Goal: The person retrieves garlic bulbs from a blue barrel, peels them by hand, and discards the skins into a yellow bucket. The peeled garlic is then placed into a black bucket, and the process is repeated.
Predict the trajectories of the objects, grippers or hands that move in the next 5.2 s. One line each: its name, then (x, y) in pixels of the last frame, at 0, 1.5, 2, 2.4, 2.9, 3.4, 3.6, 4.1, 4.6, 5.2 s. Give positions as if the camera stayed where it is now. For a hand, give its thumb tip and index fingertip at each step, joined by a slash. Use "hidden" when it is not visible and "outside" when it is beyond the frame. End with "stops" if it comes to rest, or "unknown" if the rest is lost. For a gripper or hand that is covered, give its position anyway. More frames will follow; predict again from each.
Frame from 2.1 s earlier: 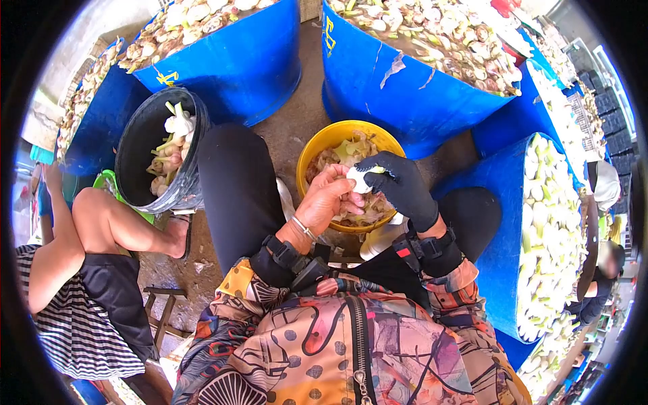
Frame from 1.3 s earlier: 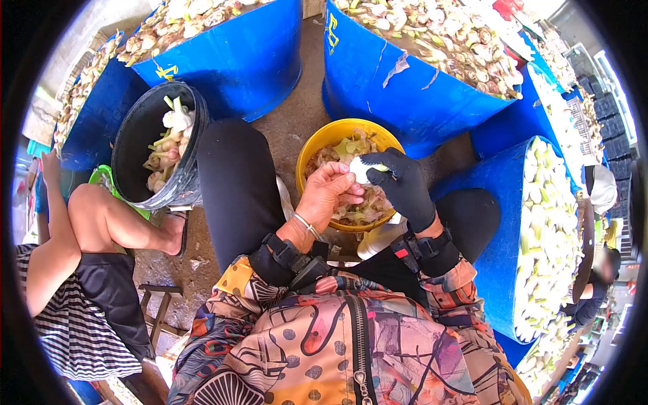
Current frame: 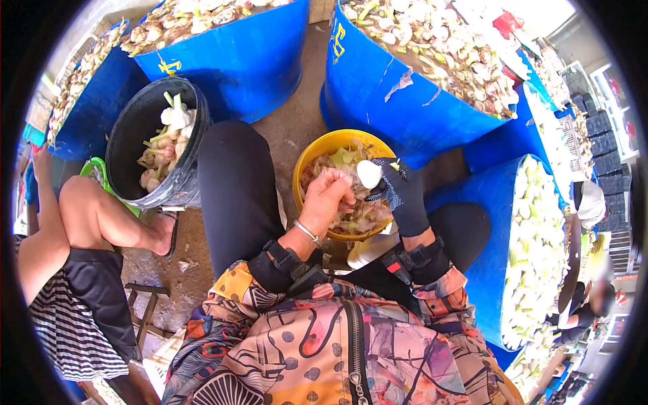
small white garlic bulb: (369, 173) hidden hidden hidden hidden (540, 138) (394, 49) hidden hidden hidden
large pinkish garlic bulb with stem: hidden (457, 81) (416, 114) (360, 186) (365, 191) (368, 194) (361, 194) (359, 185) (352, 172) (353, 178)
left hand: (347, 180)/(348, 182) (357, 192)/(361, 190) (358, 160)/(381, 171) (348, 168)/(366, 175) (355, 172)/(370, 179) (363, 180)/(379, 188) (359, 181)/(365, 185) (353, 174)/(354, 170) (359, 177)/(349, 158) (357, 192)/(354, 160)
right hand: (385, 167)/(375, 164) (464, 88)/(463, 79) (421, 128)/(423, 108) (499, 170)/(496, 152) (541, 215)/(542, 206) (554, 135)/(552, 124) (419, 39)/(415, 28) (361, 59)/(350, 55) (377, 173)/(369, 158) (371, 179)/(363, 174)

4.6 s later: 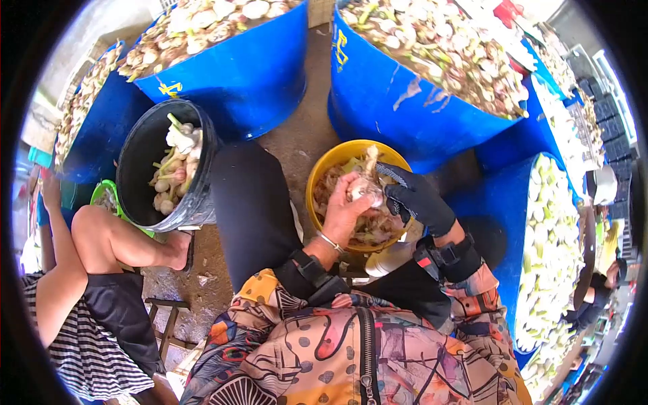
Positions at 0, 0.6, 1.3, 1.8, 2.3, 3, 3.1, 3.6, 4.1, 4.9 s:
large pinkish garlic bulb with stem: (364, 189) (365, 195) (370, 201) (366, 209) (365, 197) (367, 196) (364, 196) (381, 209) (361, 191) (379, 187)
left hand: (372, 195)/(361, 174) (371, 209)/(366, 178) (380, 212)/(369, 177) (351, 188)/(381, 193) (362, 193)/(366, 182) (360, 202)/(370, 173) (358, 199)/(365, 173) (374, 215)/(379, 184) (367, 206)/(355, 180) (363, 196)/(362, 189)
right hand: (389, 190)/(380, 174) (383, 195)/(375, 191) (385, 196)/(377, 185) (389, 195)/(380, 189) (383, 197)/(378, 186) (392, 196)/(385, 180) (397, 190)/(391, 163) (404, 167)/(400, 165) (400, 190)/(393, 164) (394, 177)/(392, 176)

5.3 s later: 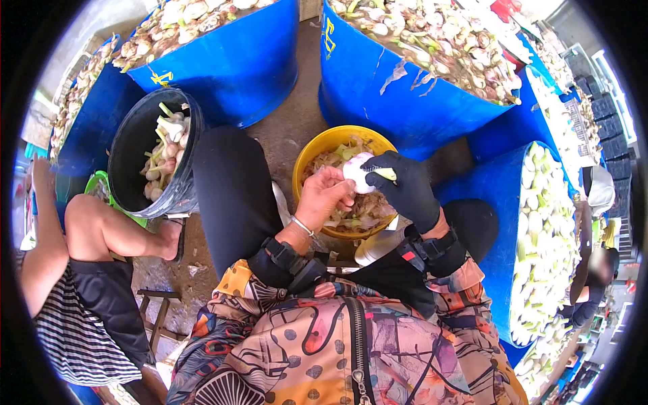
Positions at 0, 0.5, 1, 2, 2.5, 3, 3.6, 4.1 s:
large pinkish garlic bulb with stem: (359, 172) (360, 170) (362, 170) (352, 165) (381, 149) (437, 150) (368, 167) (371, 173)
left hand: (350, 181)/(346, 178) (349, 178)/(345, 176) (344, 181)/(343, 175) (340, 180)/(336, 182) (351, 198)/(350, 200) (354, 186)/(355, 187) (361, 192)/(350, 179) (361, 192)/(358, 184)
right hand: (371, 177)/(372, 166) (376, 186)/(371, 171) (380, 188)/(371, 172) (369, 170)/(367, 162) (416, 143)/(400, 141) (466, 145)/(439, 131) (408, 158)/(392, 165) (395, 154)/(392, 164)

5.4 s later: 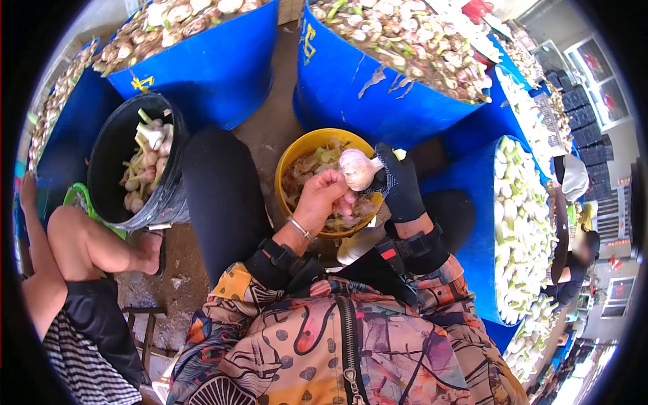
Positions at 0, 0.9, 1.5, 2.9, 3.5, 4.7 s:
white garlic bulb with long stem: hidden hidden hidden hidden (324, 166) (336, 179)
left hand: (345, 184)/(345, 186) (342, 192)/(341, 193) (339, 187)/(339, 191) (348, 184)/(348, 185) (329, 169)/(323, 152) (322, 164)/(337, 167)
right hand: (382, 149)/(376, 153) (518, 191)/(514, 178) (447, 80)/(434, 68) (469, 46)/(469, 38) (363, 129)/(352, 118) (345, 172)/(338, 170)

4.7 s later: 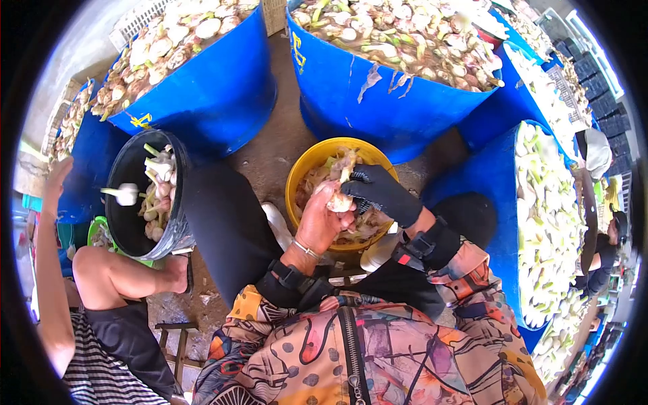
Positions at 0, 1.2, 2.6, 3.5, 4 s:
white garlic bulb with long stem: (340, 197) (350, 197) (340, 196) (345, 205) (323, 196)
left hand: (324, 184)/(340, 184) (330, 192)/(352, 199) (347, 212)/(343, 174) (335, 210)/(350, 183) (307, 182)/(332, 178)
right hand: (348, 190)/(341, 187) (366, 181)/(355, 177) (360, 190)/(355, 176) (362, 185)/(362, 181) (370, 194)/(366, 189)

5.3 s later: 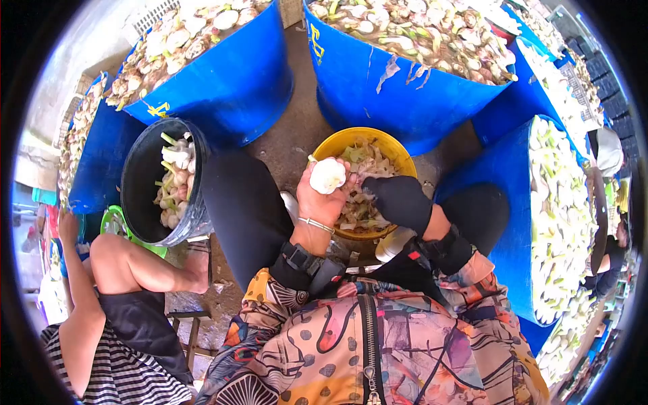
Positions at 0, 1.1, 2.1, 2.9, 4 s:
white garlic bulb with long stem: (327, 175) (553, 114) hidden hidden hidden
brownish garlic bulb with stem: hidden hidden (438, 39) (361, 172) (370, 180)
left hand: (313, 164)/(330, 159) (364, 184)/(370, 181) (366, 176)/(367, 164) (374, 187)/(357, 155) (379, 196)/(367, 164)
right hand: (377, 198)/(372, 192) (545, 123)/(536, 102) (448, 16)/(445, 14) (384, 182)/(372, 158) (380, 182)/(374, 166)

